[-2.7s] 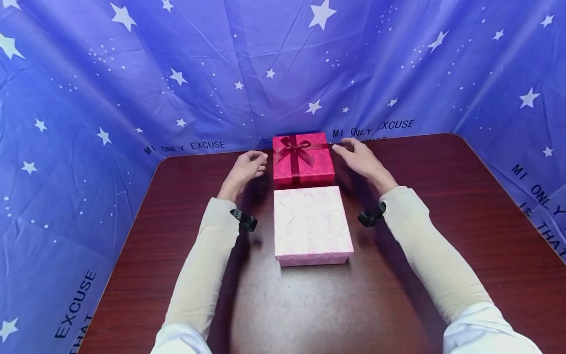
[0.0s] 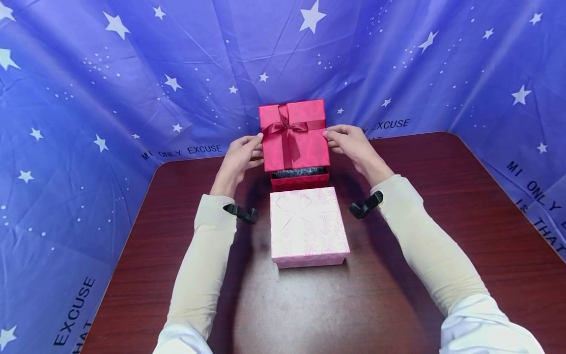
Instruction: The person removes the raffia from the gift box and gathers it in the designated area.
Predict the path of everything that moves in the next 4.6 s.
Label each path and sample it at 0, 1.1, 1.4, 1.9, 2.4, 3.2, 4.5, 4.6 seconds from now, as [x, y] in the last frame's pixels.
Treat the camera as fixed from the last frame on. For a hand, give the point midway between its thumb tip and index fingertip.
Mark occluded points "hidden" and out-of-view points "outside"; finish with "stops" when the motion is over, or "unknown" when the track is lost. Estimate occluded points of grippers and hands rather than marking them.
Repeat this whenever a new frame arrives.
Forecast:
red gift box lid with ribbon bow: [294, 136] [296, 139] [295, 140] [291, 141] [280, 143] [257, 147] [221, 165] [220, 167]
left hand: [267, 136] [264, 130] [266, 135] [262, 138] [252, 140] [231, 145] [199, 166] [199, 168]
right hand: [329, 131] [334, 127] [334, 128] [327, 131] [316, 132] [292, 136] [251, 158] [250, 159]

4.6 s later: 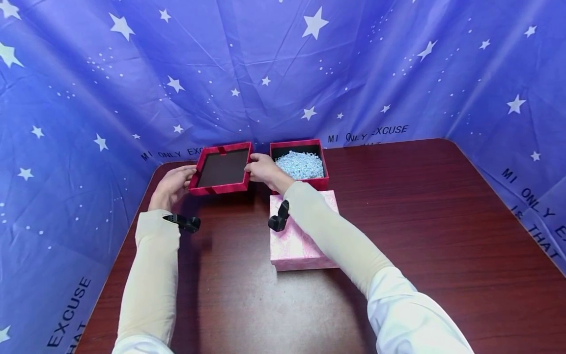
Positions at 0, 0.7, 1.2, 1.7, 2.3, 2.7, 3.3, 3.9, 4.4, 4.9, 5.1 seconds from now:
red gift box lid with ribbon bow: [221, 168] [220, 178] stops
clump of light blue raffia: [300, 165] [300, 165] [300, 165] [300, 165] [300, 165] [300, 165] [300, 165] [300, 165] [293, 166] [288, 164] [287, 164]
left hand: [200, 169] [198, 179] [200, 182] [198, 181] [194, 167] [224, 156] [264, 157] [275, 163] stops
right hand: [250, 161] [249, 172] [247, 177] [247, 176] [243, 156] [251, 150] [278, 141] [294, 148] [295, 156] [293, 167] [294, 168]

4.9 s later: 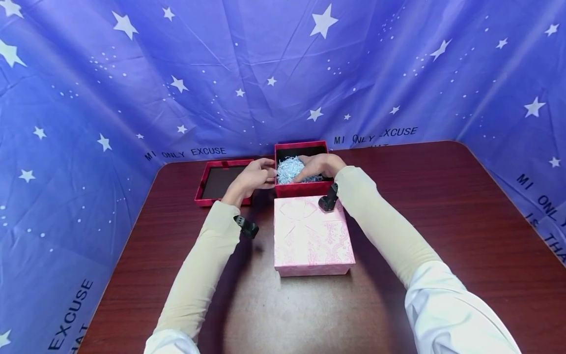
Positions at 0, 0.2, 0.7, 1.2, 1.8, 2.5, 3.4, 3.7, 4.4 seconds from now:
clump of light blue raffia: [294, 171] [294, 171] [298, 167] [302, 159] [312, 150] [324, 139] [353, 138] [365, 140] [387, 153]
right hand: [299, 169] [299, 170] [302, 161] [309, 146] unknown

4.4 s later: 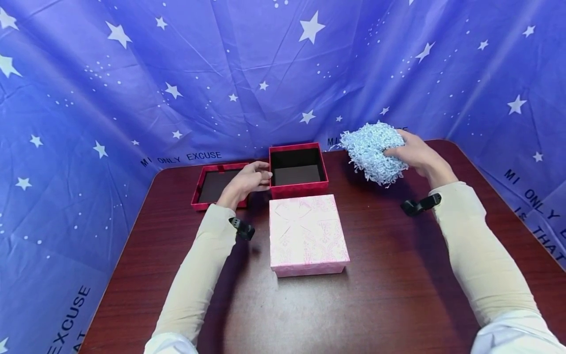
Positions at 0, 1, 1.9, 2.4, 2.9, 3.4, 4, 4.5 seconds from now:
clump of light blue raffia: [376, 152] [380, 167] stops
left hand: [274, 171] [274, 171] [271, 187] [277, 208] [279, 216] [280, 216] [281, 213] [278, 206]
right hand: [392, 138] [394, 156] [378, 147] [344, 191] [337, 215] [338, 214] [339, 211] [340, 203]

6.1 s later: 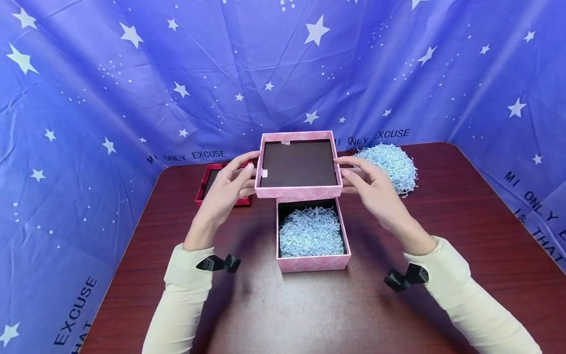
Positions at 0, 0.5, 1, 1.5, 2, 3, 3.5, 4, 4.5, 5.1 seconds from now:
pink gift box lid: [298, 164] [278, 172] [253, 182] [230, 196] [210, 211] [206, 234] stops
left hand: [259, 158] [244, 169] [222, 180] [200, 196] [182, 213] [183, 234] [186, 236] [185, 235] [177, 212] [214, 199]
right hand: [342, 166] [322, 172] [293, 183] [265, 201] [242, 216] [233, 241] [238, 244] [239, 244] [225, 238] [243, 216]

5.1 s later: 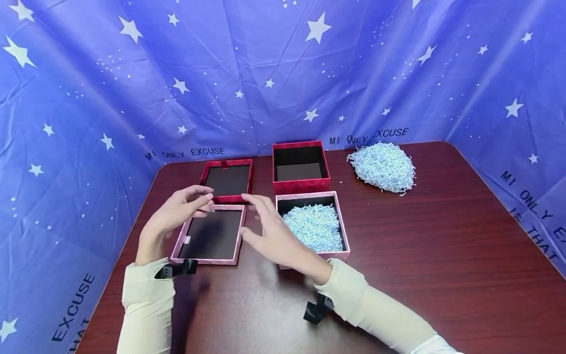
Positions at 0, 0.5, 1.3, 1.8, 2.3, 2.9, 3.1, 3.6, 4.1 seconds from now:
clump of light blue raffia: [312, 228] [312, 228] [312, 228] [301, 230] [296, 234] [303, 229] [305, 224] [308, 215] [319, 200]
left hand: [214, 196] [248, 197] [279, 202] [285, 207] stops
right hand: [243, 213] [274, 196] [305, 212] [298, 220] [296, 231] [303, 217] [307, 210] [312, 196] [328, 177]

